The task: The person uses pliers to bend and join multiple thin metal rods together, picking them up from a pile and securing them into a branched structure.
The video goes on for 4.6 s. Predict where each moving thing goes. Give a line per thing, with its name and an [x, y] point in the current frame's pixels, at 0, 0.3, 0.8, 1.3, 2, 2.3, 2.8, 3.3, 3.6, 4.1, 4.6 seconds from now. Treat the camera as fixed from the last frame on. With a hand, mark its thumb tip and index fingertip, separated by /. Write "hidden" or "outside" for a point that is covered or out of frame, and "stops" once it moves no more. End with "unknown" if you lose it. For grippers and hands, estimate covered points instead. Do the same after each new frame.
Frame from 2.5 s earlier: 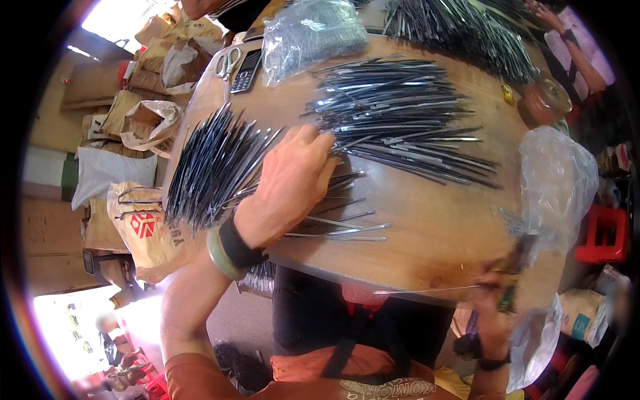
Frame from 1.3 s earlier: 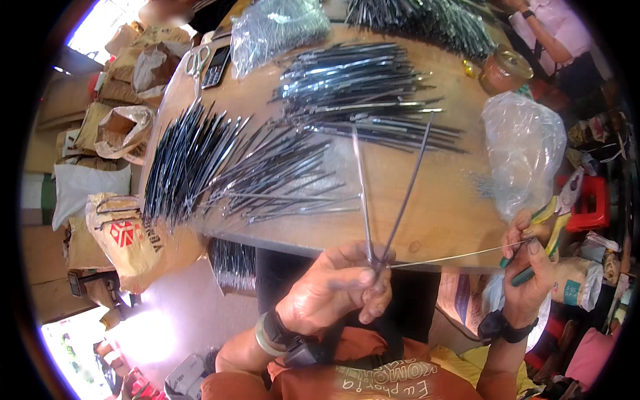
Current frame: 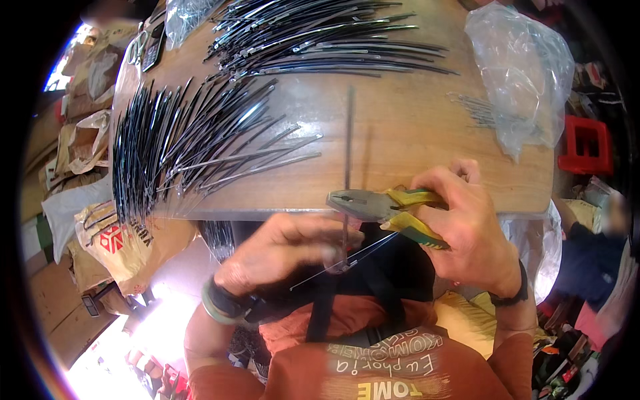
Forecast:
yellow and green pliers: [390, 212] [388, 231] [451, 234] [403, 244] [433, 164] [456, 97] [460, 97] [462, 102] [457, 107] [593, 93] [515, 151]
hinged dark metal rod pair: [346, 210] [368, 220] [374, 222] [376, 226] [259, 227] hidden hidden hidden hidden hidden hidden
hinged dark metal rod pair: hidden hidden hidden hidden hidden hidden hidden hidden [266, 59] [336, 162] [348, 156]
thin silver wire: [345, 260] [337, 280] hidden hidden hidden hidden hidden hidden hidden hidden hidden
left hand: [336, 251]/[356, 238] [363, 242]/[379, 230] [359, 239]/[369, 235] [354, 239]/[360, 228] [240, 207]/[243, 202] [200, 176]/[184, 151] [260, 61]/[262, 49] [262, 52]/[253, 50] [259, 74]/[257, 76] [344, 211]/[349, 177] [363, 195]/[366, 175]
right hand: [420, 231]/[411, 211] [417, 248]/[408, 227] [443, 242]/[441, 231] [416, 274]/[409, 248] [445, 201]/[435, 172] [488, 118]/[485, 109] [490, 116]/[488, 102] [491, 117]/[490, 104] [489, 123]/[487, 108] [558, 96]/[566, 81] [470, 179]/[473, 163]

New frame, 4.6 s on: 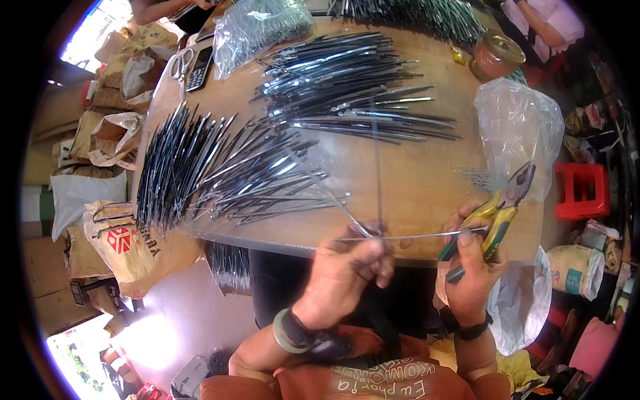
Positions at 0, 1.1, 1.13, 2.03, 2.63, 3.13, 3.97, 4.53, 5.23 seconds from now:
yellow and green pliers: [500, 208] [504, 204] [505, 203] [421, 213] [455, 223] [458, 226] [501, 239] [393, 254] [388, 264]
hinged dark metal rod pair: [368, 208] [318, 186] [317, 186] [336, 186] [324, 212] [335, 220] [353, 260] [347, 260] [373, 260]
thin silver wire: [412, 236] [431, 201] [431, 201] [437, 174] stops
thin silver wire: hidden hidden hidden hidden [370, 241] [367, 250] [412, 272] [379, 282] [339, 308]
left hand: [378, 240]/[380, 225] [329, 200]/[327, 196] [326, 199]/[323, 195] [351, 211]/[350, 202] [333, 237]/[335, 232] [347, 249]/[349, 239] [354, 287]/[360, 274] [355, 298]/[361, 292] [384, 281]/[383, 285]
right hand: [463, 231]/[466, 218] [489, 219]/[488, 216] [488, 220]/[488, 216] [432, 228]/[432, 212] [421, 258]/[431, 238] [422, 259]/[426, 249] [468, 263]/[473, 253] [414, 268]/[410, 255] [413, 278]/[408, 264]

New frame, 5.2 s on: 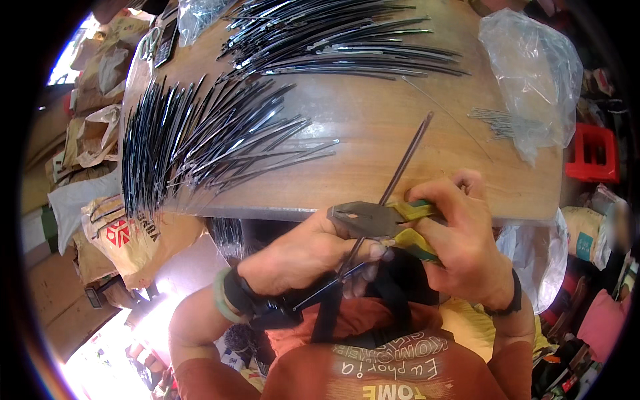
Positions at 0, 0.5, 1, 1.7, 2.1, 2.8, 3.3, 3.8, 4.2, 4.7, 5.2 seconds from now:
yellow and green pliers: [390, 224] [452, 240] [423, 246] [390, 234] [499, 108] [465, 143] [495, 232] [477, 230] [504, 190] [497, 190] [487, 169]
hinged dark metal rod pair: [372, 220] [389, 220] [391, 232] [363, 224] hidden hidden hidden hidden hidden hidden hidden
hinged dark metal rod pair: hidden hidden hidden hidden hidden hidden hidden hidden hidden [260, 64] [272, 190]
thin silver wire: [450, 115] [450, 115] [450, 115] hidden hidden [431, 103] [458, 230] [440, 217] [415, 221] [382, 225] [349, 228]
left hand: [386, 246]/[386, 250] [367, 238]/[380, 228] [366, 241]/[375, 225] [341, 241]/[350, 226] [200, 161]/[185, 135] [379, 232]/[381, 198] [398, 268]/[428, 215] [379, 246]/[404, 211] [252, 75]/[254, 50] [239, 61]/[240, 49] [296, 216]/[304, 211]
right hand: [421, 241]/[414, 224] [438, 260]/[440, 243] [424, 275]/[420, 247] [409, 265]/[396, 245] [491, 133]/[497, 127] [472, 165]/[474, 148] [466, 241]/[479, 235] [462, 233]/[472, 224] [480, 216]/[478, 211] [488, 230]/[478, 225] [463, 189]/[469, 179]

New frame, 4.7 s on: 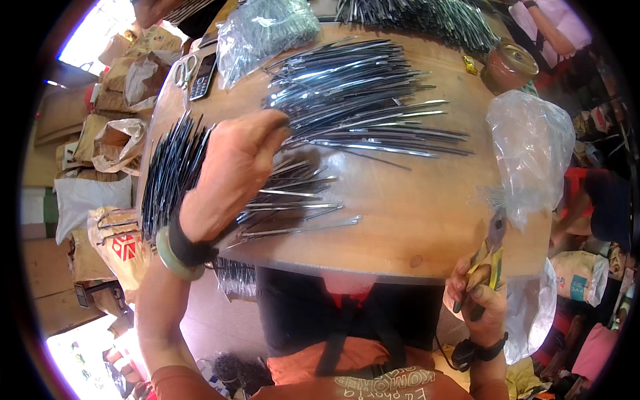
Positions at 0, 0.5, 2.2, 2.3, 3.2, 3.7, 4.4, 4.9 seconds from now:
yellow and green pliers: [489, 258] [482, 241] [396, 304] [397, 307] [435, 305] [420, 307] [387, 296] [444, 269]
hinged dark metal rod pair: [305, 135] [305, 250] [389, 293] [386, 295] [384, 296] [387, 295] [362, 280] hidden
thin silver wire: [397, 281] [372, 281] [380, 330] [369, 338] hidden hidden hidden hidden
left hand: [287, 128]/[289, 117] [325, 275]/[331, 270] [357, 332]/[372, 317] [358, 325]/[374, 314] [376, 304]/[383, 305] [369, 304]/[372, 296] [348, 288]/[354, 280] [298, 229]/[288, 194]
right hand: [479, 291]/[472, 286] [461, 258]/[467, 248] [418, 318]/[419, 302] [417, 319]/[418, 304] [420, 331]/[423, 313] [414, 337]/[409, 312] [389, 323]/[389, 294] [422, 289]/[433, 275]

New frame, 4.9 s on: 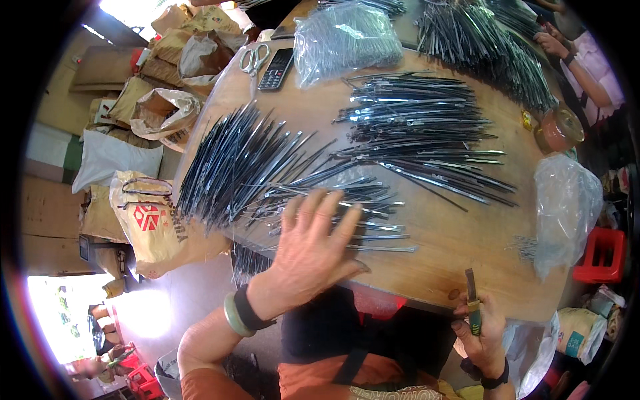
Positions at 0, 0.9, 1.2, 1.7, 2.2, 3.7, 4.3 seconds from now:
yellow and green pliers: [473, 303] [545, 248] [510, 263] [533, 251] [544, 302] [435, 305] [419, 323]
hinged dark metal rod pair: hidden hidden [390, 216] [414, 247] [453, 253] [389, 297] [410, 312]
thin silver wire: hidden hidden hidden hidden [474, 291] [417, 328] hidden
left hand: [351, 245]/[351, 210] [349, 154]/[355, 146] [342, 261]/[342, 258] [387, 302]/[392, 299] [431, 304]/[438, 297] [391, 344]/[397, 339] [416, 332]/[416, 336]
right hand: [452, 319]/[462, 306] [535, 266]/[540, 256] [523, 279]/[528, 268] [540, 273]/[547, 268] [516, 319]/[519, 312] [450, 323]/[454, 310] [442, 335]/[442, 324]

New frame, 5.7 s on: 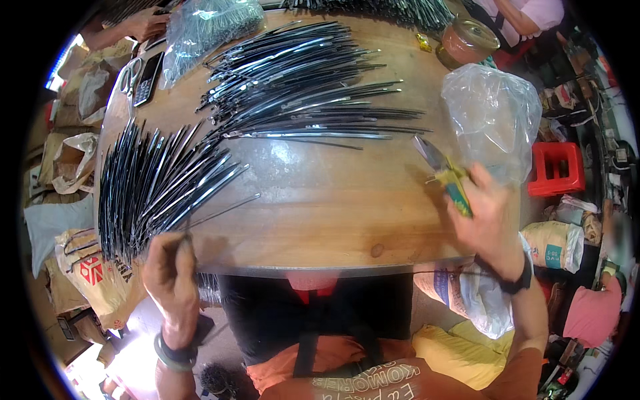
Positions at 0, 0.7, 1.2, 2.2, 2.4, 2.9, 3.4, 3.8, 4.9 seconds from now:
yellow and green pliers: [445, 174] [488, 159] [523, 211] [511, 236] [474, 248] [399, 263] [383, 279] [373, 289] [344, 301]
hinged dark metal rod pair: hidden hidden hidden [325, 259] [346, 273] [344, 262] [347, 277] [356, 279] [312, 272]
thin silver wire: hidden hidden [455, 212] [420, 275] [390, 290] [368, 293] [335, 319] [330, 325] hidden
left hand: [181, 243]/[184, 240] [240, 154]/[251, 130] [236, 119]/[245, 107] [343, 301]/[345, 279] [348, 305]/[351, 288] [342, 314]/[346, 309] [327, 305]/[349, 284] [359, 288]/[366, 292] [303, 291]/[301, 290]
right hand: [447, 204]/[444, 183] [492, 177]/[501, 163] [501, 224]/[500, 211] [480, 265]/[481, 252] [427, 282]/[430, 274] [407, 280]/[407, 268] [404, 288]/[398, 276] [396, 292]/[394, 284] [363, 324]/[362, 299]

